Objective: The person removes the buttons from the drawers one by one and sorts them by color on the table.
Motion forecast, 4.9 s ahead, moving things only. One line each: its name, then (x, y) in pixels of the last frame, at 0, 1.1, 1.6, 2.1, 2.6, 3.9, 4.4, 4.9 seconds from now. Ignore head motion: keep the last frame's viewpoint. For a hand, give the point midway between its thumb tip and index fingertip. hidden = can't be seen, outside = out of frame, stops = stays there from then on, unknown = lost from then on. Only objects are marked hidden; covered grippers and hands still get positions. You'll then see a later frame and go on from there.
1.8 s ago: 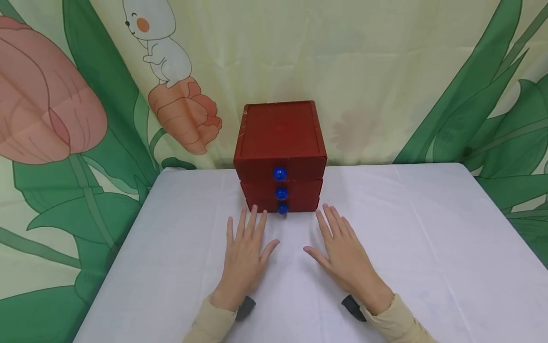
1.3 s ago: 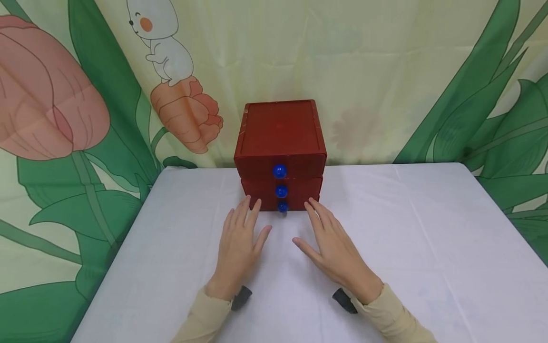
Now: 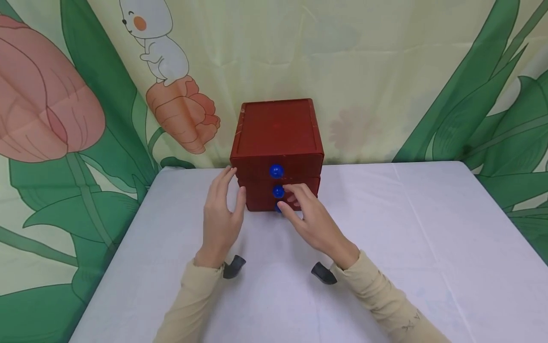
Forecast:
red drawer with blue knob: (277, 168) (277, 168) (278, 168) (278, 168) (279, 168) (278, 179) (278, 185) (279, 190)
left hand: (242, 178) (238, 155) (237, 151) stops
right hand: (283, 198) (278, 181) (277, 177) (276, 175) (276, 176) (277, 189) (277, 196) (278, 203)

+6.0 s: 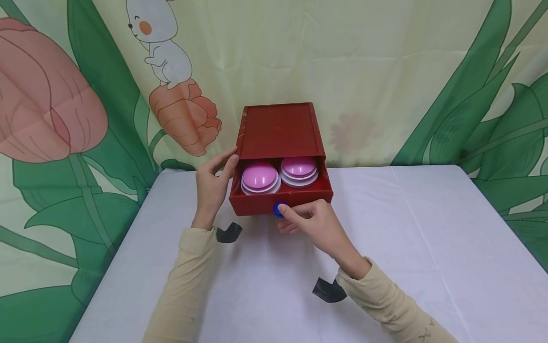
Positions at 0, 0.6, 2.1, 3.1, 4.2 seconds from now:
red drawer with blue knob: (281, 203) (281, 209) (282, 215) stops
right hand: (281, 216) (281, 222) (284, 229) (304, 212) (313, 181)

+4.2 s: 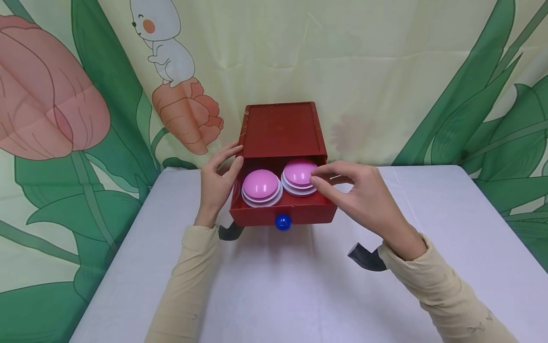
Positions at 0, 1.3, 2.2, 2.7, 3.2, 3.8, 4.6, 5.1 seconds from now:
right hand: (316, 180) (298, 177) (298, 177) (298, 180) stops

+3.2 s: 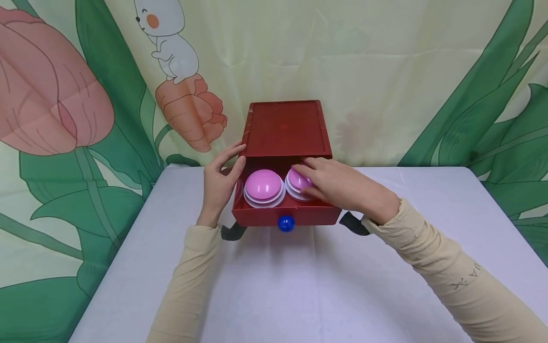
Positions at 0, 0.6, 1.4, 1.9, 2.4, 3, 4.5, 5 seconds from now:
pink button with white base: (304, 182) (305, 184) (305, 182) (306, 180) (308, 175) (314, 168) (353, 160) (364, 163)
right hand: (301, 181) (302, 183) (301, 187) (302, 183) (306, 177) (314, 170) (356, 161) (366, 163)

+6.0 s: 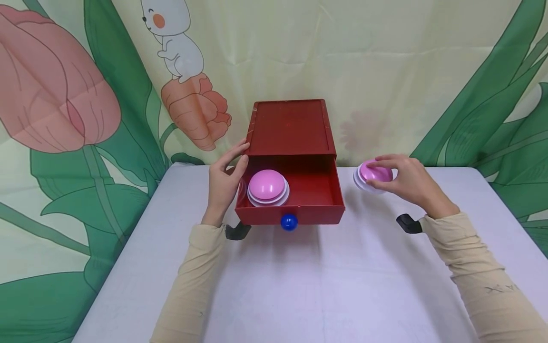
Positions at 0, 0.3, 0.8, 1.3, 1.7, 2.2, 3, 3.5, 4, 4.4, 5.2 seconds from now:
pink button with white base: (373, 176) (375, 181) (376, 189) (374, 193) stops
right hand: (374, 175) (374, 179) (375, 186) (374, 190) (375, 191) (372, 191) (358, 176) (348, 168) (333, 162) (312, 159) (270, 180)

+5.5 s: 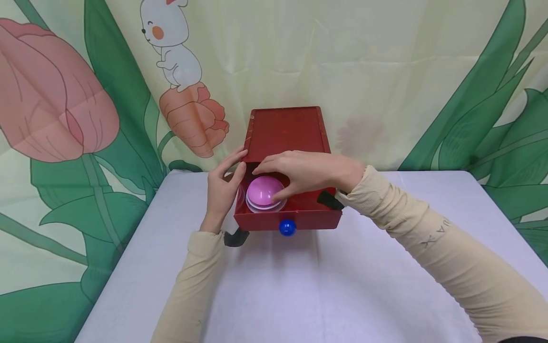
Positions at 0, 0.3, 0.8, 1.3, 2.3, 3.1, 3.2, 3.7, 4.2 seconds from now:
pink button with white base: (266, 194) (267, 194) (266, 194) (268, 188) (286, 174) (313, 161) (316, 161) (332, 157) (346, 158)
right hand: (265, 190) (265, 193) (263, 196) (265, 190) (284, 176) (315, 163) (319, 163) (335, 159) (350, 160)

